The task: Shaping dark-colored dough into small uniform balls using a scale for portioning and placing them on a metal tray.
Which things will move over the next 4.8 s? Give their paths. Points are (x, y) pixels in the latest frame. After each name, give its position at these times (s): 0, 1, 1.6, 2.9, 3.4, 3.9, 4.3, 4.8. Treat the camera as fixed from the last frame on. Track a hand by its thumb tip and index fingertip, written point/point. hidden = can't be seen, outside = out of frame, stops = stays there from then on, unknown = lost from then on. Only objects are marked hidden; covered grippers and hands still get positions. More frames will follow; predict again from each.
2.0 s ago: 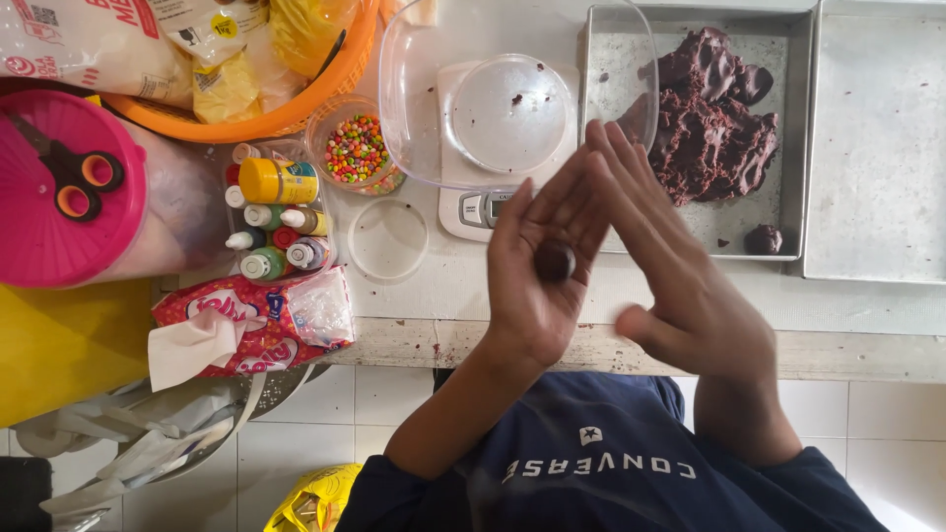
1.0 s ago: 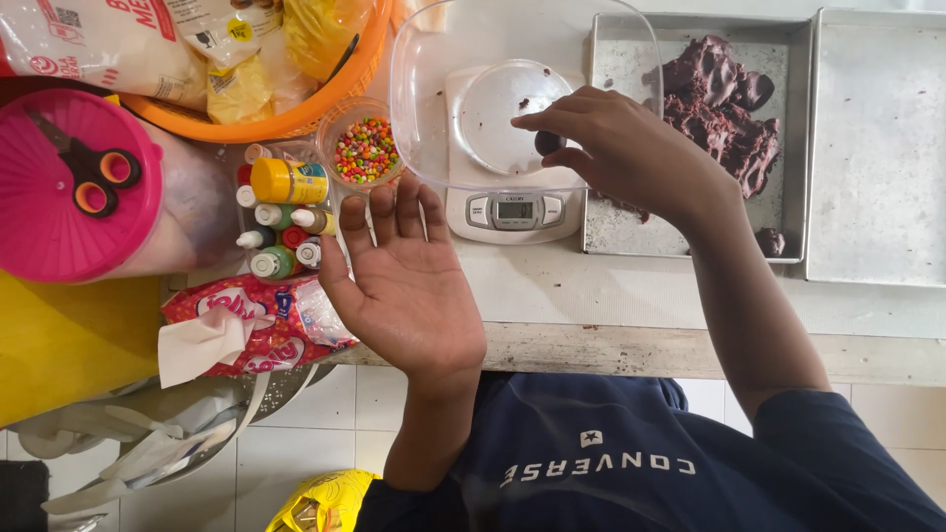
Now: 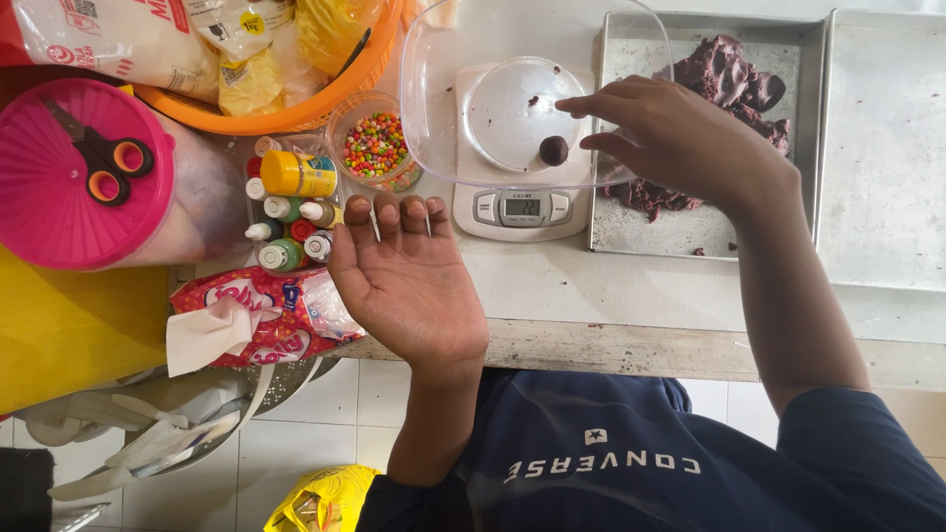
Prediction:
dark dough ball: (554, 149) (554, 149) (548, 151) (543, 127) (489, 244) (490, 250) (494, 241) (465, 215)
left hand: (337, 229)/(359, 214) (342, 225)/(359, 217) (343, 226)/(359, 219) (370, 217)/(387, 210) (459, 189)/(494, 133) (449, 190)/(494, 143) (449, 178)/(501, 137) (416, 159)/(465, 121)
right hand: (588, 152)/(559, 111) (589, 156)/(548, 121) (570, 162)/(532, 152) (555, 139)/(530, 125) (504, 244)/(488, 228) (505, 253)/(496, 232) (515, 237)/(502, 228) (711, 196)/(700, 182)

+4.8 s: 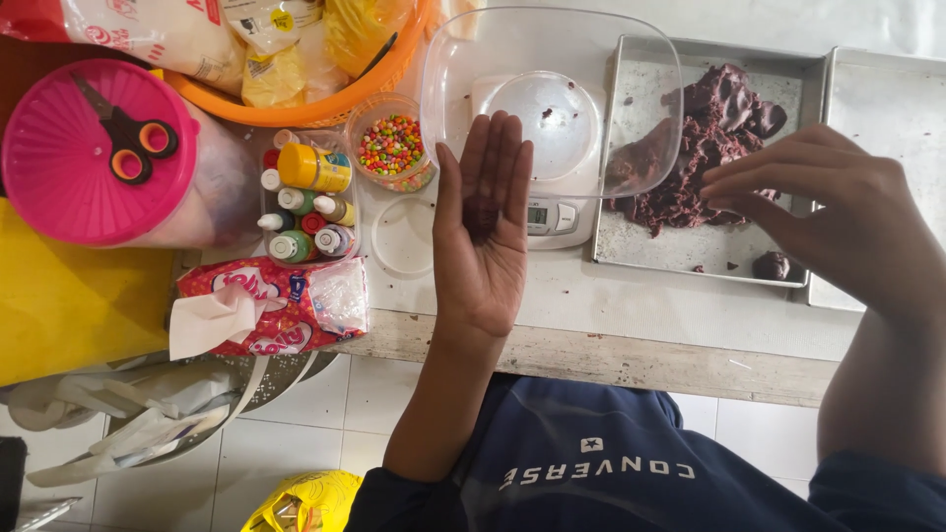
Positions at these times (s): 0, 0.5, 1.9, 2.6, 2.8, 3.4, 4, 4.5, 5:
dark dough ball: (482, 213) (514, 211) hidden (556, 224) (579, 147) (547, 132) stops
left hand: (439, 156)/(487, 124) (487, 156)/(534, 116) (512, 262)/(577, 128) (513, 142)/(585, 103) (475, 158)/(513, 113) (402, 169)/(429, 139) (389, 176)/(417, 142) (389, 179)/(419, 138) (393, 183)/(415, 151)
right hand: (718, 210)/(709, 196) (704, 197)/(699, 148) (541, 376)/(460, 183) (563, 245)/(551, 204) (580, 178)/(570, 133) (546, 152)/(531, 124) (617, 140)/(594, 74) (658, 108)/(651, 53) (564, 149)/(538, 105)

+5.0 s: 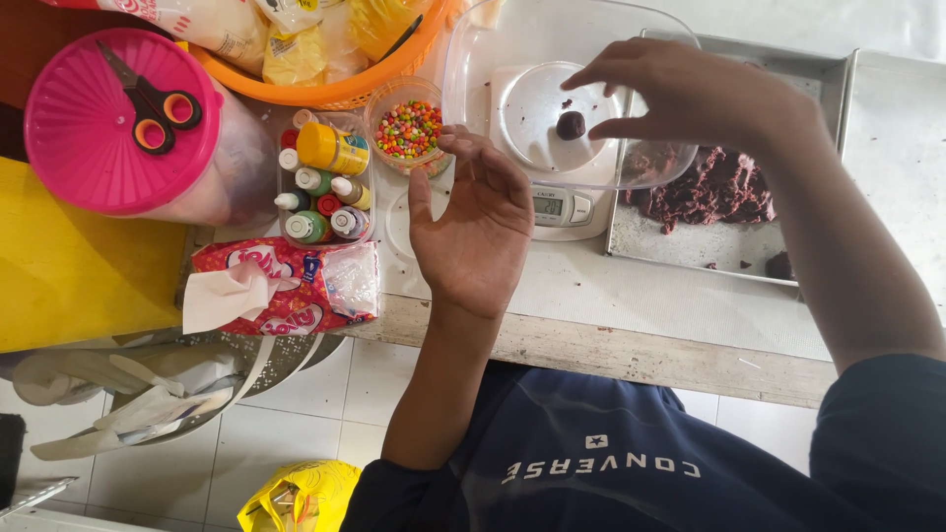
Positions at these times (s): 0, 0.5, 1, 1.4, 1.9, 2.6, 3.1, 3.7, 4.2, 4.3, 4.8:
dark dough ball: (571, 126) (574, 123) (756, 133) (789, 244) (767, 247) (799, 241) (804, 235) stops
small dark dough lump: (791, 118) (791, 118) (791, 118) (791, 118) (791, 118) (791, 118) (791, 118) (792, 117) (790, 128) (793, 128) (810, 127)
left hand: (421, 164)/(446, 132) (421, 163)/(446, 131) (419, 167)/(439, 138) (443, 159)/(464, 137) (461, 159)/(486, 140) (475, 154)/(499, 137) stops
right hand: (593, 138)/(567, 93) (583, 146)/(555, 118) (757, 158)/(757, 106) (793, 259)/(790, 224) (773, 254)/(771, 236) (793, 248)/(808, 228) (795, 168)/(812, 121) (777, 125)/(787, 108) (800, 137)/(797, 107) (801, 140)/(786, 125) (826, 124)/(805, 110)

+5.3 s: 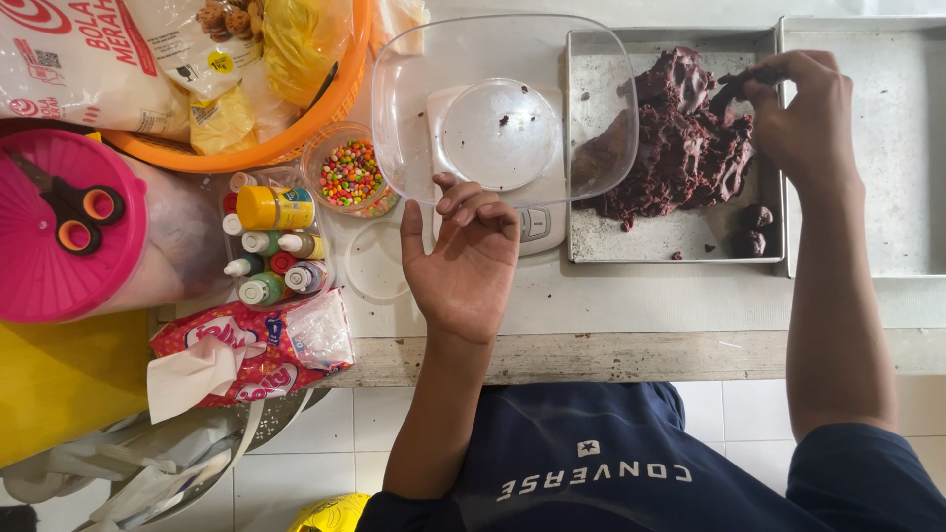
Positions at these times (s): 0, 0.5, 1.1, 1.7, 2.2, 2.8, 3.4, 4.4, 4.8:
small dark dough lump: (732, 95) (721, 132) (718, 137) (724, 148) (571, 255) (559, 243) (549, 233) (524, 231) (523, 232)
left hand: (416, 201)/(435, 185) (416, 201)/(436, 185) (409, 204)/(434, 190) (426, 209)/(456, 195) (551, 203)/(607, 181) (506, 222)/(543, 175) (508, 178)/(561, 173) (502, 189)/(503, 167) (501, 189)/(500, 167)
right hand: (750, 90)/(748, 79) (693, 141)/(698, 127) (744, 166)/(698, 140) (698, 158)/(699, 139) (570, 271)/(582, 246) (540, 360)/(538, 224) (589, 291)/(586, 201) (692, 139)/(690, 130) (730, 127)/(707, 115)

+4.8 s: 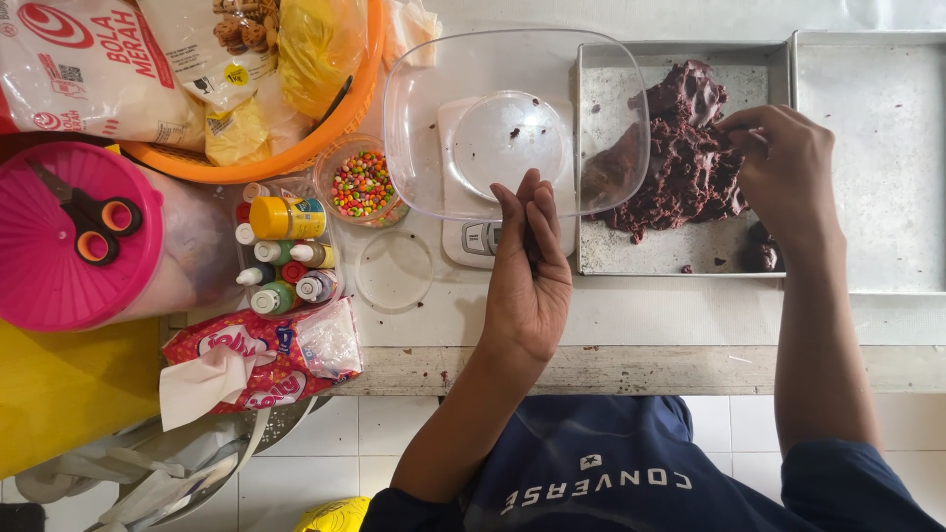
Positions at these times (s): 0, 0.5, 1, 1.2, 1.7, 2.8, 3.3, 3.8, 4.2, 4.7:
small dark dough lump: (532, 245) (544, 243) (546, 224) (540, 222) (528, 217) (518, 217) (524, 220) (500, 202) (506, 202) (559, 215)
left hand: (511, 203)/(510, 181) (510, 184)/(555, 163) (517, 163)/(563, 142) (516, 166)/(557, 138) (498, 166)/(532, 149) (480, 157)/(520, 137) (489, 159)/(528, 141) (460, 149)/(493, 129) (470, 149)/(498, 132) (538, 168)/(567, 151)
right hand: (742, 140)/(719, 128) (709, 147)/(715, 133) (541, 248)/(532, 233) (545, 280)/(527, 236) (713, 195)/(730, 138) (618, 257)/(621, 201) (631, 246)/(630, 215) (634, 240)/(635, 228) (628, 252)/(628, 238) (687, 232)/(673, 208)

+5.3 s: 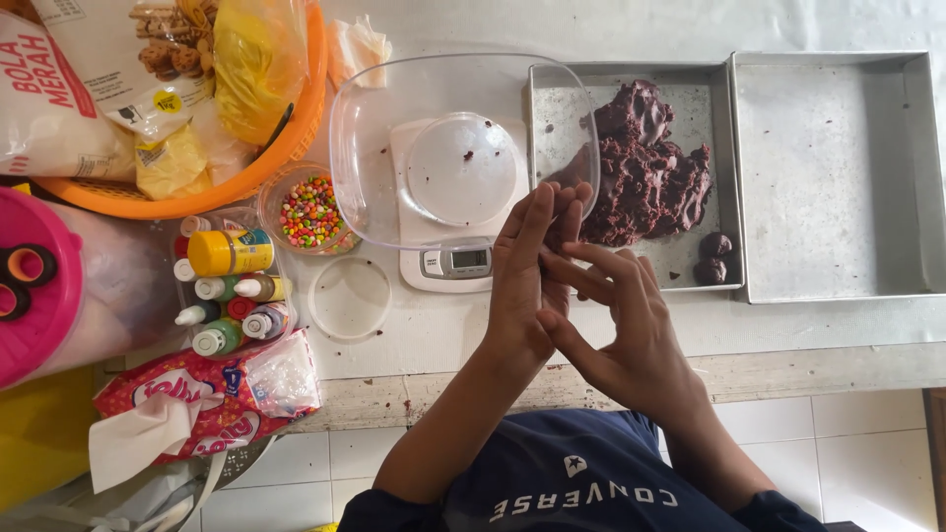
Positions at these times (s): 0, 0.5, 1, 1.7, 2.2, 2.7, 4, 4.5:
small dark dough lump: (550, 248) (526, 249) hidden hidden hidden hidden hidden hidden
left hand: (545, 193)/(559, 181) (505, 187)/(522, 166) (503, 296)/(499, 178) (505, 200)/(559, 152) (528, 210)/(579, 159) (525, 189)/(588, 158) (559, 221)/(621, 168) (503, 181)/(559, 167)
right hand: (536, 309)/(565, 239) (602, 298)/(589, 267) (520, 286)/(520, 161) (480, 343)/(477, 200) (507, 272)/(501, 173) (486, 412)/(475, 220) (521, 267)/(504, 147) (490, 346)/(462, 224)

